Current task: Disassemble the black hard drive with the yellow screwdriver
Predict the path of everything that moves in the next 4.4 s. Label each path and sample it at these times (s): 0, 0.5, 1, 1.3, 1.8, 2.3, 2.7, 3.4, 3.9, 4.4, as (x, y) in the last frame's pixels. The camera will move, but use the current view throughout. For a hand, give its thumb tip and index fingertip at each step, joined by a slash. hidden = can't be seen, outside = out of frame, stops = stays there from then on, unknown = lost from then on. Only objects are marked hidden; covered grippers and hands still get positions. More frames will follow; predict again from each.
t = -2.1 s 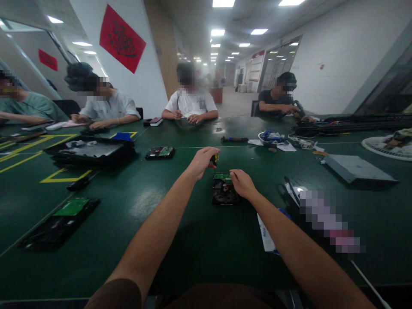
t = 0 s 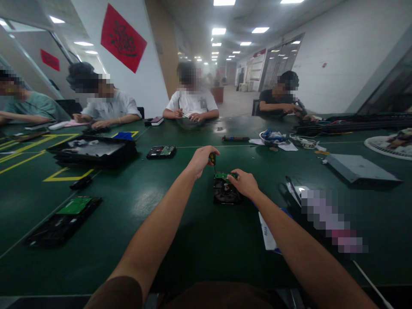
right hand: (229, 175)/(232, 173) (230, 176)/(232, 173) (230, 176)/(232, 173) (230, 176)/(232, 173) (230, 176)/(232, 173) (230, 176)/(232, 173) (230, 176)/(232, 173) (230, 175)/(232, 172) (238, 169)/(243, 176) (237, 169)/(242, 176)

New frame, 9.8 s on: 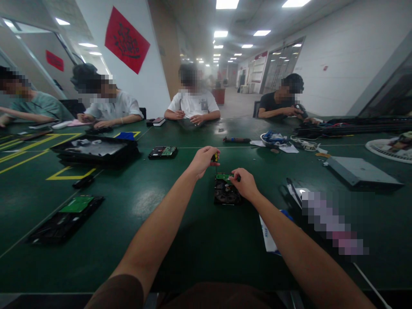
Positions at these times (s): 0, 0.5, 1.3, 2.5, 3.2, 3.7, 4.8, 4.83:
right hand: (232, 177)/(236, 180) (231, 177)/(230, 173) stops

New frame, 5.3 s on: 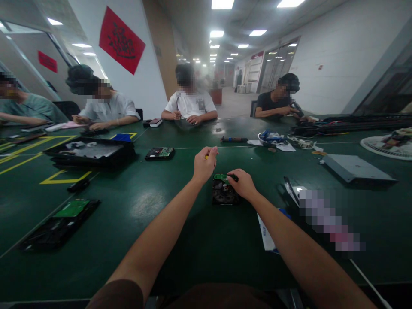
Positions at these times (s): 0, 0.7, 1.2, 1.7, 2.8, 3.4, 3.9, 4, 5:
left hand: (216, 147)/(217, 154) (212, 153)/(209, 157) (209, 161)/(213, 158) (214, 159)/(217, 158) (221, 160)/(220, 152) (218, 156)/(221, 151) (219, 155)/(221, 151) stops

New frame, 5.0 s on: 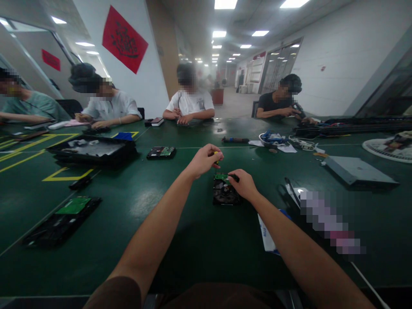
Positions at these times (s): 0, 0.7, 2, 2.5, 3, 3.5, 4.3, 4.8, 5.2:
left hand: (223, 153)/(222, 153) (221, 150)/(221, 153) (219, 158)/(215, 148) (217, 156)/(217, 144) (218, 157)/(215, 146) (216, 155)/(213, 145) (214, 153)/(215, 144) (221, 156)/(218, 149) (221, 156)/(215, 147)

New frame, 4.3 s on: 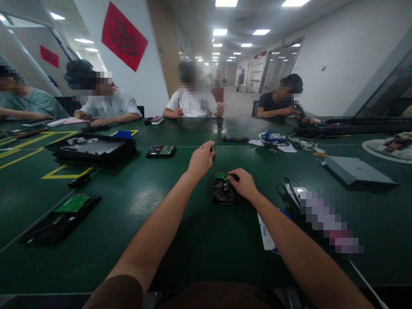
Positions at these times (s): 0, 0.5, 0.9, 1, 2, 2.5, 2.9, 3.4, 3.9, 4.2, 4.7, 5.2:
left hand: (214, 152)/(215, 143) (221, 155)/(218, 148) (221, 155)/(216, 147) (222, 156)/(214, 147) (216, 152)/(221, 146) stops

